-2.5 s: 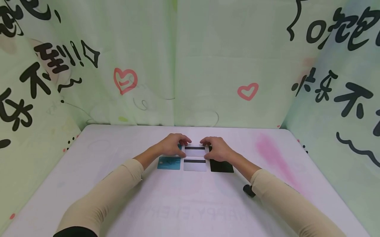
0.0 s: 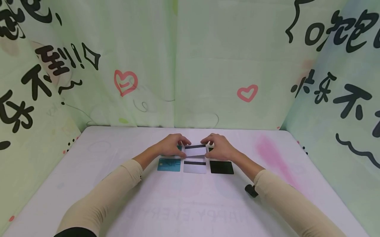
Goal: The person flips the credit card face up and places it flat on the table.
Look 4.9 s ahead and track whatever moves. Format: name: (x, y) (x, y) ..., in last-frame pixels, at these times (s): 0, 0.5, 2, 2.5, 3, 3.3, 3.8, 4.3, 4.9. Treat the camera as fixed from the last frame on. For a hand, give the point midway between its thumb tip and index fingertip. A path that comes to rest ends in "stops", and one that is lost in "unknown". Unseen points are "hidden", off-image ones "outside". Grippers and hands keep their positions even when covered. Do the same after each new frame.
white credit card with black stripe: (195, 150) (197, 148) (197, 154) (198, 155) (197, 154) (197, 153) (199, 151) (202, 150) (206, 147)
right hand: (208, 148) (209, 144) (209, 150) (208, 152) (207, 151) (207, 151) (208, 149) (211, 144) (212, 139)

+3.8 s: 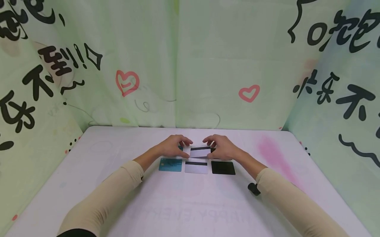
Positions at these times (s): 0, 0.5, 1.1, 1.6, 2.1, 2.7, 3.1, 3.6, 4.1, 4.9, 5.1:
white credit card with black stripe: (201, 151) (203, 150) (207, 147) (209, 144) (207, 145) (207, 147) (207, 147) (205, 146) (200, 147) stops
right hand: (210, 149) (212, 144) (214, 139) (212, 141) (209, 144) (208, 147) (208, 147) (208, 149) stops

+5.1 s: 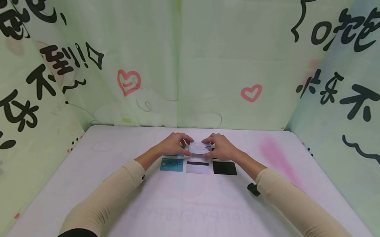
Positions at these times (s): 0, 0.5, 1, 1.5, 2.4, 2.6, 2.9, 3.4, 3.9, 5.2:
left hand: (198, 148) (196, 149) (197, 151) (197, 151) (196, 150) (196, 149) (196, 152) (196, 161) (196, 165) (197, 167)
right hand: (207, 149) (209, 149) (210, 151) (210, 152) (210, 151) (210, 149) (211, 151) (211, 164) (211, 166) (210, 167)

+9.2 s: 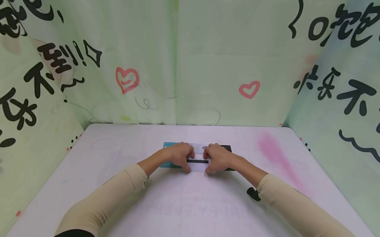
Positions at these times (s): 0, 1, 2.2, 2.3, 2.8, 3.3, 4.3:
white credit card with black stripe: (197, 166) (197, 164) (205, 156) (206, 156) stops
left hand: (197, 163) (197, 162) (198, 154) stops
right hand: (211, 164) (211, 163) (217, 155) (218, 154) (219, 152) (218, 151) (212, 156)

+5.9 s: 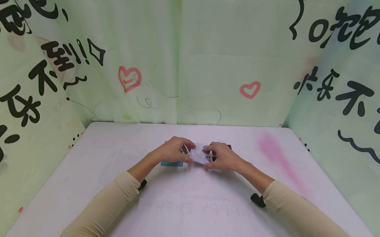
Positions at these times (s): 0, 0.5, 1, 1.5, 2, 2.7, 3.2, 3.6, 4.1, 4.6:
left hand: (199, 154) (197, 156) (197, 158) (197, 160) (197, 159) (197, 160) (199, 156) (208, 152) (214, 146) (217, 145)
right hand: (208, 159) (209, 158) (210, 160) (210, 161) (210, 161) (209, 161) (213, 156) (222, 150) (230, 147) (233, 148)

